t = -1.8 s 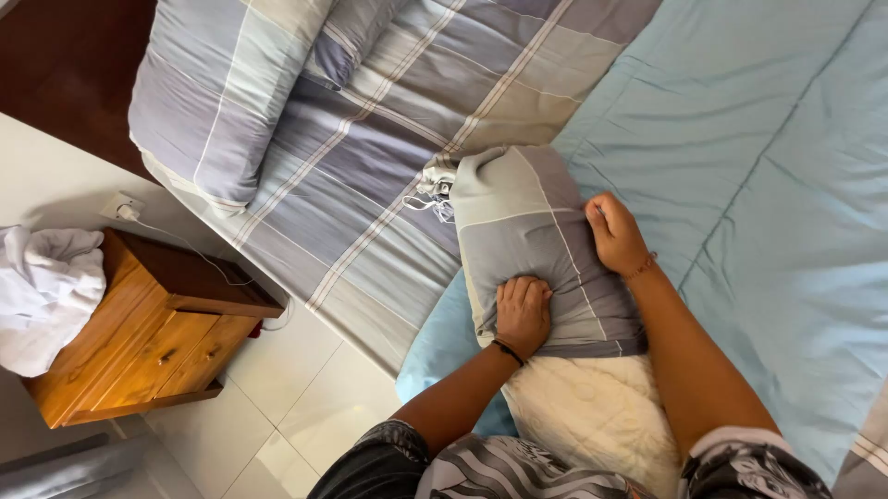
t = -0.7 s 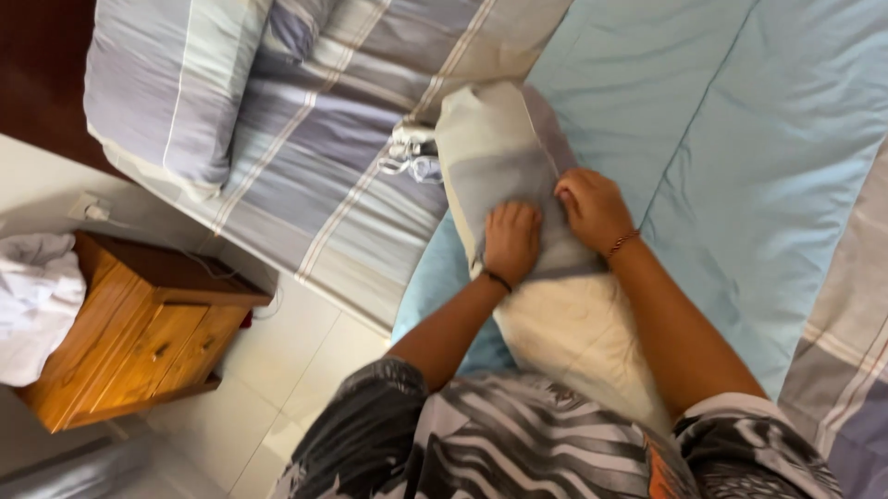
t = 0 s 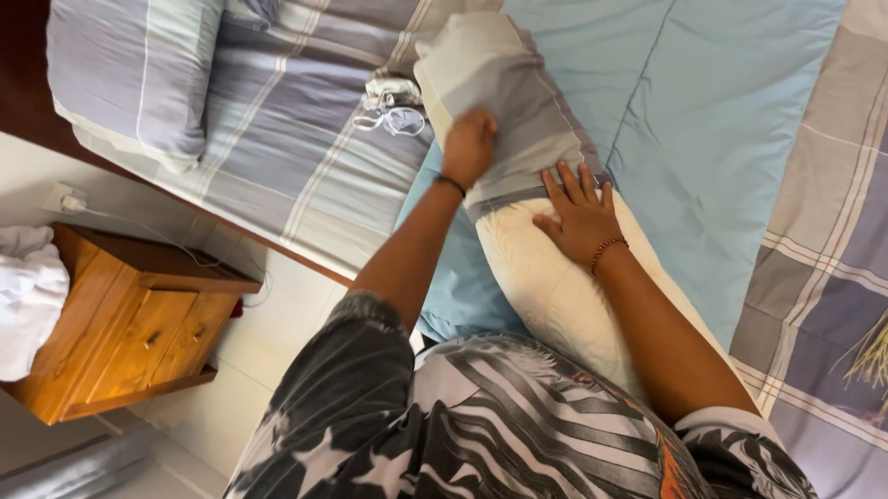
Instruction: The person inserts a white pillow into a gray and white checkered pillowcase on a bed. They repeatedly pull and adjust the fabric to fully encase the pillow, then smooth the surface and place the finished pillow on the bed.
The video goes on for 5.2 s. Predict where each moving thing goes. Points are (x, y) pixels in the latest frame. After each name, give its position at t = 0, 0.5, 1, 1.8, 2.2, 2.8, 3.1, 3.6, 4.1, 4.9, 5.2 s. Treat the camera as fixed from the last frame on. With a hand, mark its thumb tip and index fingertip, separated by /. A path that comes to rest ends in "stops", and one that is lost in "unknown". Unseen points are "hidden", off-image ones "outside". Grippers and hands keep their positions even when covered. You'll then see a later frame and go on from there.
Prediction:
white bolster pillow: (569, 274) (570, 264) (577, 266) (574, 261) (579, 264) (580, 301) (588, 286) (580, 297) (574, 297) (624, 295) (613, 305)
gray checkered pillowcase: (502, 116) (495, 126) (517, 110) (510, 100) (500, 110) (517, 148) (514, 142) (512, 154) (509, 156) (585, 104) (560, 120)
left hand: (488, 126)/(490, 127) (494, 157)/(495, 158) (497, 157)/(492, 146) (516, 163)/(515, 156) (522, 187)/(521, 186) (517, 116)/(526, 88) (505, 125)/(512, 93) (506, 151)/(503, 112) (490, 186)/(490, 185) (544, 203)/(515, 145) (568, 107)/(562, 72)
right hand: (534, 220)/(545, 176) (541, 120)/(533, 114) (589, 154)/(581, 145) (577, 150)/(574, 152) (586, 189)/(575, 171) (556, 255)/(568, 246) (580, 147)/(568, 131) (571, 154)/(566, 155) (565, 164)/(567, 166) (628, 243)/(625, 210) (563, 273)/(570, 227)

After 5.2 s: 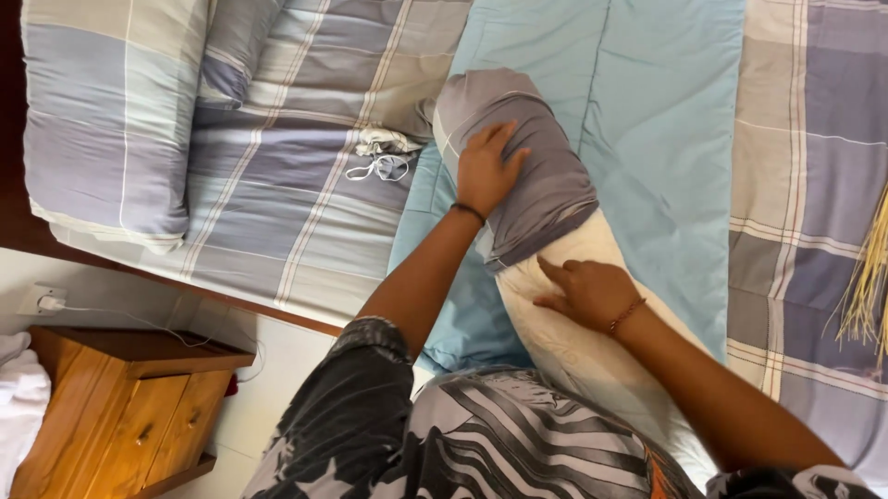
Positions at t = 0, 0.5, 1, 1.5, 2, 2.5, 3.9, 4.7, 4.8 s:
white bolster pillow: (590, 326) (567, 305) (569, 304) (566, 309) (572, 308) (584, 345) (617, 340) (612, 350) (612, 346)
gray checkered pillowcase: (516, 164) (515, 171) (513, 171) (509, 172) (510, 156) (529, 175) (521, 198) (526, 192) (526, 192)
left hand: (522, 152)/(512, 123) (529, 167)/(515, 136) (530, 173)/(514, 138) (504, 133)/(506, 134) (561, 162)/(567, 138) (545, 164)/(554, 139) (490, 206)/(478, 170) (563, 190)/(568, 173) (563, 189)/(568, 171)
right hand: (539, 300)/(539, 257) (548, 129)/(546, 116) (575, 163)/(573, 163) (565, 195)/(564, 193) (578, 234)/(578, 218) (583, 295)/(588, 288) (550, 326)/(546, 319) (626, 269)/(623, 271) (627, 280)/(625, 276)

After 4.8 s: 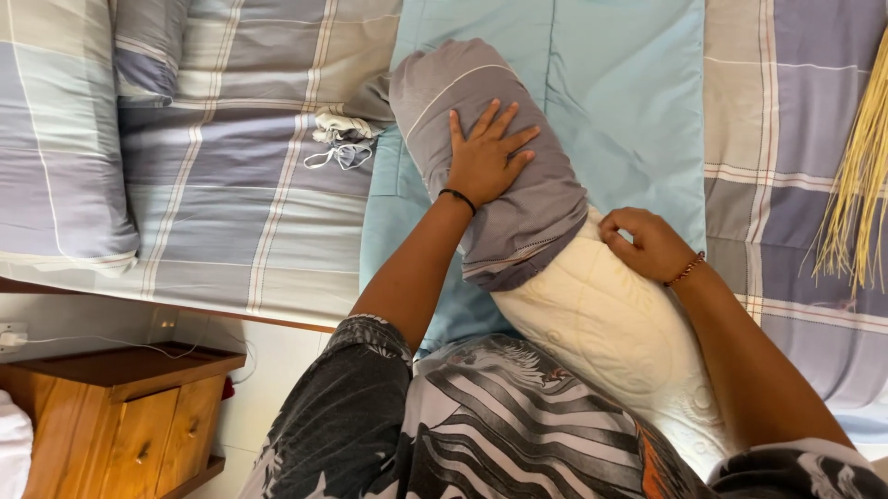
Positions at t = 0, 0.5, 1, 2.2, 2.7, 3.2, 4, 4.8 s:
white bolster pillow: (599, 308) (598, 325) (567, 313) (567, 315) stops
gray checkered pillowcase: (494, 161) (496, 166) (495, 172) (492, 173) (497, 176) (496, 178) (507, 180) (495, 191)
left hand: (532, 153)/(536, 132) (530, 156)/(533, 133) (527, 169)/(528, 162) (454, 91)/(450, 90) (445, 108)/(443, 109) (449, 137)/(449, 140) (439, 143)/(438, 140) (437, 166)/(437, 165)
right hand: (608, 239)/(605, 235) (622, 250)/(609, 247) (500, 110)/(495, 97) (525, 154)/(526, 154) (523, 149)/(523, 148) (502, 93)/(497, 90) (539, 133)/(539, 133) (484, 133)/(487, 133)

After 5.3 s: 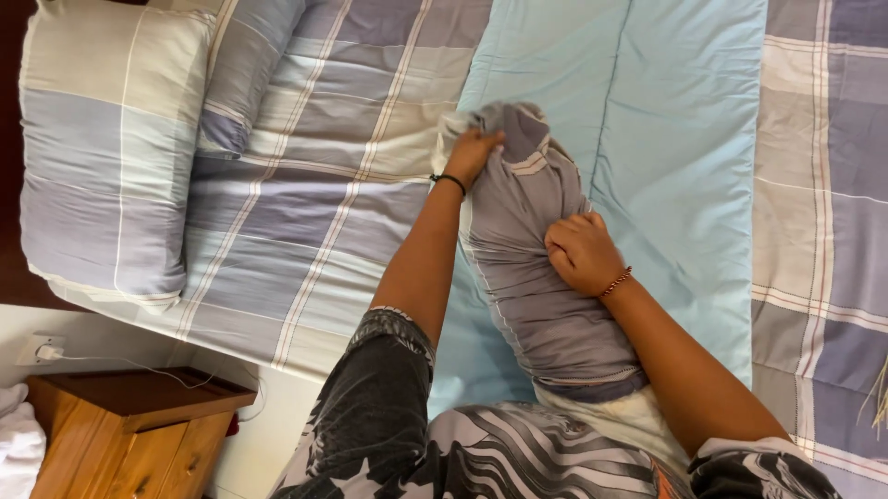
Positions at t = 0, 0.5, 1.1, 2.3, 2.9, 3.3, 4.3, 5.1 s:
white bolster pillow: (617, 416) (611, 416) (605, 402) (623, 411) (623, 416) (624, 422) (631, 438) (626, 417)
gray checkered pillowcase: (544, 258) (558, 255) (558, 246) (555, 268) (557, 267) (544, 268) (538, 267) (547, 267)
left hand: (506, 137)/(489, 139) (497, 224)/(491, 201) (511, 249)/(510, 245) (507, 190)/(490, 161) (511, 188)/(507, 164) (527, 189)/(501, 160) stops
right hand: (556, 248)/(555, 250) (588, 211)/(587, 214) (548, 259)/(567, 200) (565, 190)/(557, 173) (592, 214)/(588, 211) (564, 233)/(567, 233) (597, 337)/(596, 338) (578, 261)/(581, 263)

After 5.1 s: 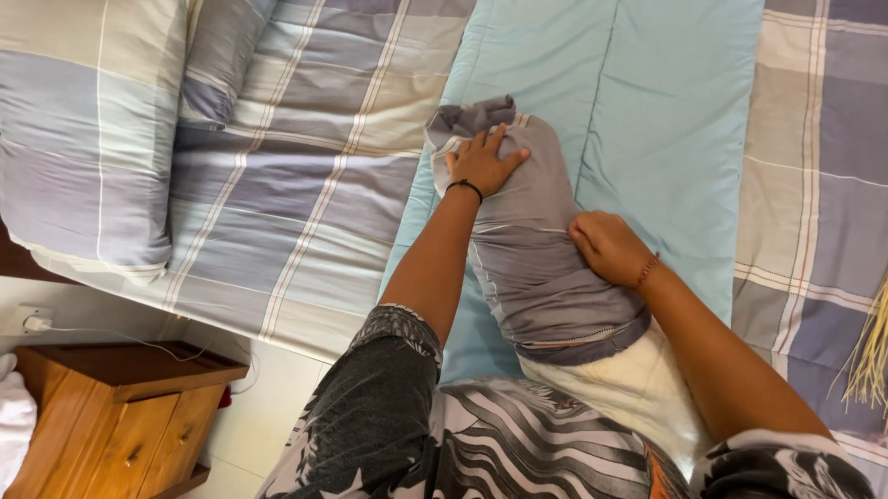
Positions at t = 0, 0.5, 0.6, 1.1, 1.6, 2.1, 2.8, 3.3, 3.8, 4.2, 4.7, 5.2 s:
white bolster pillow: (613, 385) (610, 378) (610, 377) (625, 367) (639, 368) (637, 306) (628, 323) (609, 315) (577, 313) stops
gray checkered pillowcase: (541, 238) (544, 229) (540, 228) (549, 216) (557, 218) (513, 184) (486, 181) (481, 176) (486, 201) (492, 207) (505, 199) (490, 201)
left hand: (527, 155)/(499, 126) (504, 221)/(499, 205) (502, 213)/(501, 209) (505, 238)/(487, 217) (526, 300)/(519, 261) (497, 176)/(492, 152) (490, 145)/(484, 148) (505, 208)/(502, 205) (496, 224)/(494, 222) (503, 192)/(487, 157) (496, 182)/(492, 167) (493, 204)/(494, 202)
right hand: (572, 231)/(575, 233) (594, 224)/(595, 227) (591, 223)/(592, 226) (644, 232)/(634, 223) (671, 317)/(666, 308) (594, 290)/(594, 247) (506, 317)/(515, 264) (535, 265)/(533, 237) (493, 147)/(494, 145) (526, 183)/(527, 185) (545, 197)/(545, 197) (543, 204)/(537, 195)

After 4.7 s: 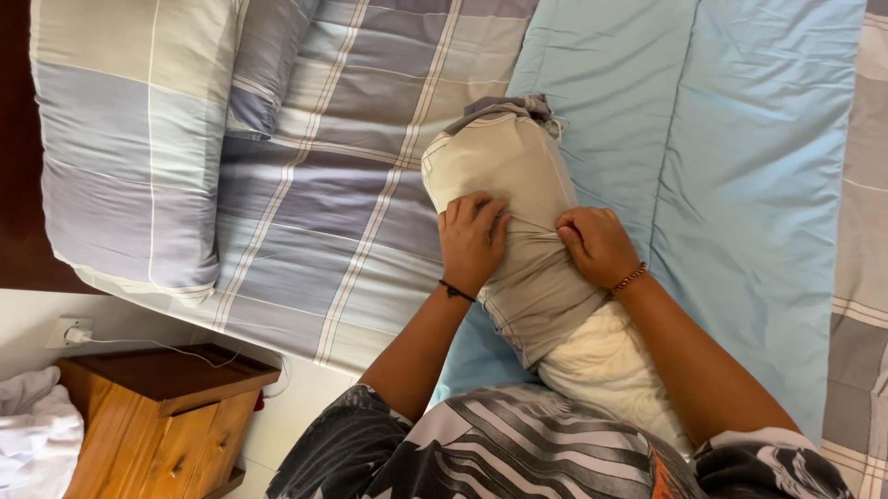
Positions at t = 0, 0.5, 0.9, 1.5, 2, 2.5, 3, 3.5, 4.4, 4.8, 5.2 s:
white bolster pillow: (608, 363) (601, 358) (602, 366) (609, 365) (613, 382) (622, 380) (619, 378) (616, 381) (611, 368) (607, 384) (614, 414)
gray checkered pillowcase: (519, 233) (503, 234) (503, 238) (500, 235) (505, 239) (507, 244) (510, 243) (523, 233) (517, 234) (525, 242) (525, 273)
left hand: (509, 217)/(504, 201) (506, 237)/(507, 235) (505, 223)/(502, 222) (490, 177)/(494, 157) (497, 178)/(486, 150) (494, 180)/(483, 152) (502, 182)/(495, 150) (493, 234)/(491, 226) (471, 250)/(469, 240) (479, 252)/(480, 252) (444, 241)/(443, 237)
right hand: (561, 229)/(561, 229) (558, 238)/(552, 228) (540, 256)/(544, 255) (562, 292)/(561, 268) (564, 315)/(571, 316) (581, 285)/(577, 274) (571, 280)/(574, 278) (583, 270)/(586, 269) (560, 233)/(558, 231) (578, 236)/(577, 233) (564, 248)/(566, 246)

